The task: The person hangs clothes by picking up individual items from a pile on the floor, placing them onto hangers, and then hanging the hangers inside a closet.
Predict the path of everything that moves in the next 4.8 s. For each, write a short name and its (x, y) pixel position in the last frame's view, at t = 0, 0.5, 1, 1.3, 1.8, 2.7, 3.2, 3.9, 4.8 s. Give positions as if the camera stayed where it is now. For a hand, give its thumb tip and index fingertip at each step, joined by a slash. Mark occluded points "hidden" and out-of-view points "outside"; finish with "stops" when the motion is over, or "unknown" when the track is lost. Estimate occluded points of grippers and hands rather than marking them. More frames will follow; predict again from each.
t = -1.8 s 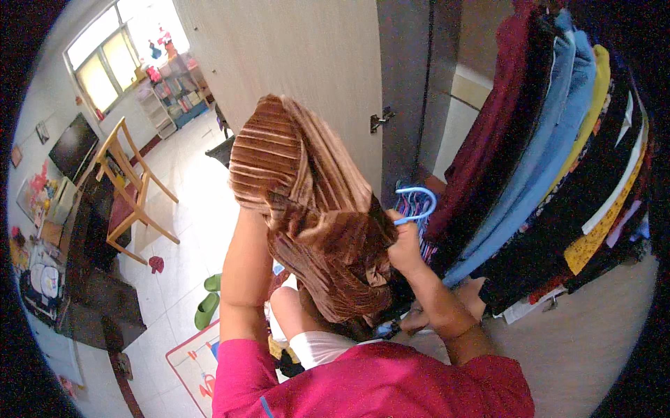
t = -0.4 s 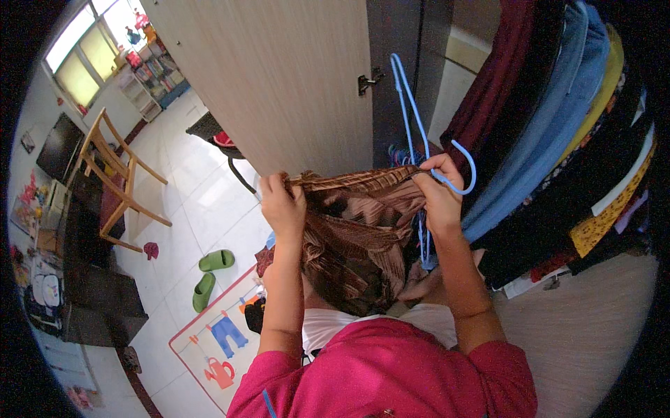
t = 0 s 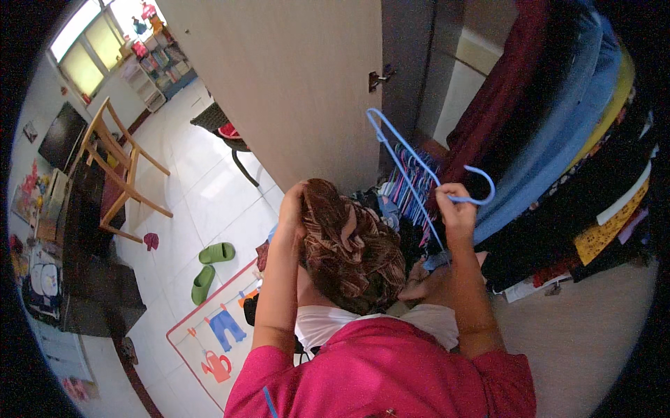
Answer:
brown pleated velvet garment: (351, 249) (360, 255) (377, 181) (395, 186) (395, 215) (365, 203) (369, 214) (424, 198) (558, 93)
blue plastic hanger: (429, 188) (407, 241) (417, 240) (432, 223) (436, 183) (469, 90) (420, 51) (364, 24) hidden
left hand: (308, 184)/(319, 183) (335, 188)/(341, 173) (326, 201)/(321, 182) (357, 245)/(351, 230) (381, 277)/(380, 252) (269, 99)/(259, 93) (311, 90)/(297, 81) (268, 111)/(258, 97) (519, 116)/(519, 122)
right hand: (438, 194)/(439, 191) (415, 245)/(408, 241) (439, 223)/(424, 210) (460, 185)/(454, 169) (421, 170)/(426, 160) (473, 93)/(468, 108) (420, 60)/(418, 69) (544, 109)/(500, 96) outside

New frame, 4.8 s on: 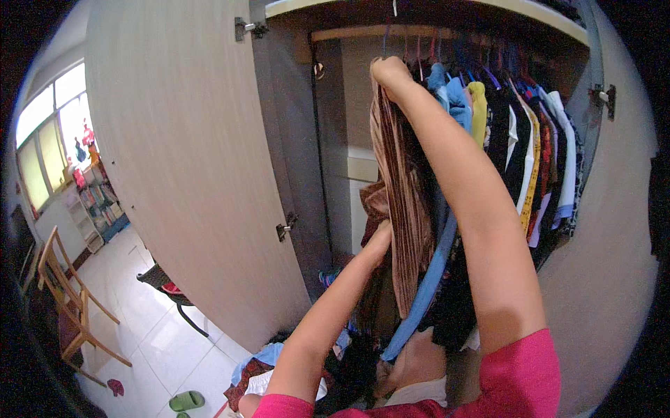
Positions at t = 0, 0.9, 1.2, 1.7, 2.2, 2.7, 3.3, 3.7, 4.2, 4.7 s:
brown pleated velvet garment: (400, 199) (388, 203) (392, 207) (368, 216) stops
white elastic-waist pants: (260, 384) (260, 384) (260, 384) (260, 384) (260, 384) (260, 384) (260, 384) (269, 380) (212, 359) (140, 341)
bright pink plastic hanger: hidden hidden hidden hidden hidden (370, 332) (326, 361) (321, 359) (317, 342) (257, 360)
left hand: (396, 215)/(402, 216) (347, 305)/(347, 300) (309, 348)/(311, 346) (308, 364)/(299, 360) (307, 375)/(296, 365) (315, 376)/(299, 364) (282, 382)/(267, 377) (249, 385)/(251, 389) (164, 366)/(171, 360) (108, 343)/(115, 328)
right hand: (372, 81)/(377, 72) (413, 216)/(416, 212) (414, 222)/(417, 219) (385, 259)/(384, 249) (382, 302)/(383, 297) (364, 323)/(368, 320) (342, 374)/(339, 372) (345, 373)/(344, 370) (337, 356)/(339, 355) (264, 396)/(250, 381)

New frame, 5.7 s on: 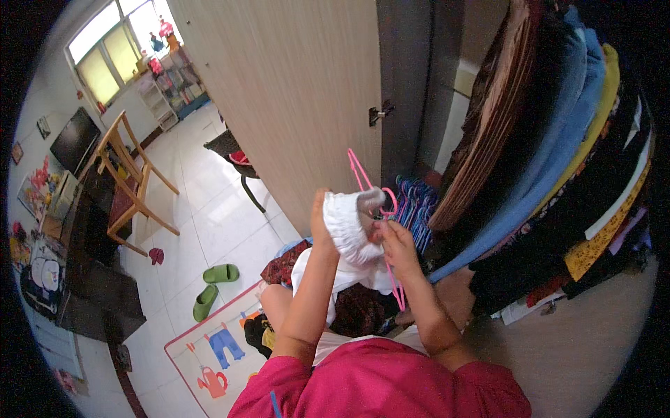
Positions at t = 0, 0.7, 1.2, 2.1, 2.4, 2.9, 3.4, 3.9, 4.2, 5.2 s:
white elastic-waist pants: (348, 246) (324, 257) (343, 263) (350, 258) (362, 234) (375, 225) (378, 227) (379, 255) (365, 161) (326, 171)
bright pink plastic hanger: (379, 222) (360, 209) (401, 238) (390, 272) (409, 262) (415, 253) (418, 232) (413, 209) (464, 47) outside
left hand: (319, 191)/(331, 193) (356, 232)/(351, 222) (341, 234)/(355, 236) (325, 204)/(311, 208) (370, 230)/(354, 222) (344, 256)/(345, 239) (356, 273)/(346, 260) (350, 265)/(331, 237) (275, 125)/(254, 101) (207, 45)/(262, 26)
right hand: (379, 228)/(375, 223) (357, 252)/(363, 234) (381, 238)/(387, 233) (405, 275)/(398, 278) (419, 245)/(409, 245) (439, 212)/(431, 206) (436, 186)/(439, 198) (395, 201)/(396, 205) (413, 17)/(421, 43) (293, 34)/(328, 29)

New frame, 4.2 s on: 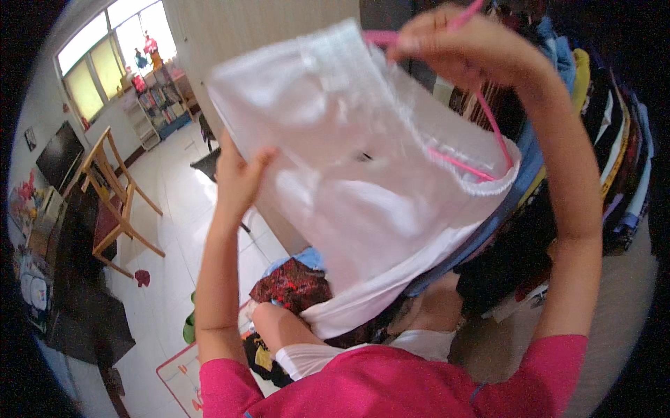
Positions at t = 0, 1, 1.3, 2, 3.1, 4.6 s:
white elastic-waist pants: (361, 178) (338, 183) (320, 239) (353, 214) (415, 164) (462, 137)
bright pink plastic hanger: (445, 73) (328, 22) (351, 84) (360, 59) outside hidden
left hand: (269, 146)/(247, 122) (224, 68)/(266, 51) (284, 202)/(341, 204) (241, 71)/(234, 70) (298, 198)/(290, 193) (418, 245)/(419, 237)
right hand: (402, 48)/(407, 70) (298, 63)/(328, 58) (327, 149)/(362, 130) (351, 60)/(374, 84) (554, 79)/(522, 67) (498, 29)/(497, 19)

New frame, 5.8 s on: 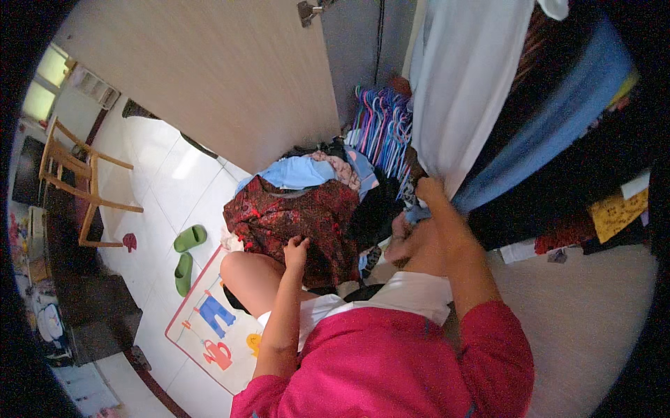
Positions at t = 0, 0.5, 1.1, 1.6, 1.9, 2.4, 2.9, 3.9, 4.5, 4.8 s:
red paisley blouse: (295, 225) (295, 225) (295, 225) (295, 225) (297, 227) (296, 229) (257, 238) (294, 231) stops
blue plastic hanger: hidden hidden hidden (394, 203) (395, 217) (387, 200) (373, 180) (381, 196) (372, 184) (389, 175)
pale pink thin hanger: hidden hidden hidden hidden hidden hidden (311, 143) (317, 159) (317, 159) (335, 155)
left hand: (309, 238)/(301, 237) (313, 246)/(300, 242) (313, 245)/(298, 240) (306, 241)/(293, 235) (269, 240)/(244, 240) (249, 241)/(242, 227) (185, 245)/(175, 233) (289, 220)/(285, 208) (324, 226)/(325, 222) (327, 170)/(329, 162)
right hand: (421, 190)/(425, 190) (405, 184)/(407, 184) (396, 171)/(402, 169) (391, 197)/(396, 194) (388, 214)/(390, 218) (381, 218)/(375, 228) (379, 167)/(374, 178) (389, 201)/(382, 205) (376, 197)/(371, 200) (394, 201)/(387, 204)

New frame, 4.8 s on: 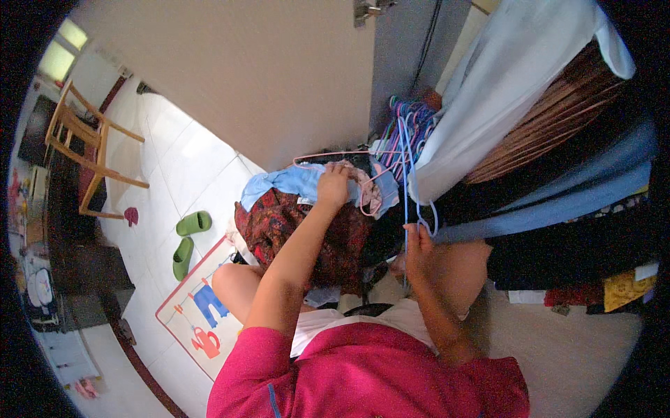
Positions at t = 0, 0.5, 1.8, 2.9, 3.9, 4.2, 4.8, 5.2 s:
red paisley blouse: (309, 238) (309, 238) (308, 249) (283, 262) (305, 197) (321, 190) (326, 221) (348, 264)
blue plastic hanger: (410, 199) (454, 177) (449, 173) (333, 253) (383, 260) (393, 237) (388, 226) (407, 232)
pale pink thin hanger: (356, 169) (368, 164) (396, 110) stops
left hand: (344, 182)/(347, 173) (360, 157)/(352, 157) (313, 248)/(304, 243) (261, 226)/(251, 216) (314, 231)/(302, 208) (333, 266)/(322, 250) (362, 291)/(355, 264) (292, 220)/(253, 186)
right hand: (412, 227)/(403, 227) (458, 202)/(449, 204) (444, 201)/(439, 199) (345, 253)/(343, 251) (394, 212)/(399, 223) (410, 172)/(422, 184) (388, 176)/(390, 183) (390, 244)/(386, 228)

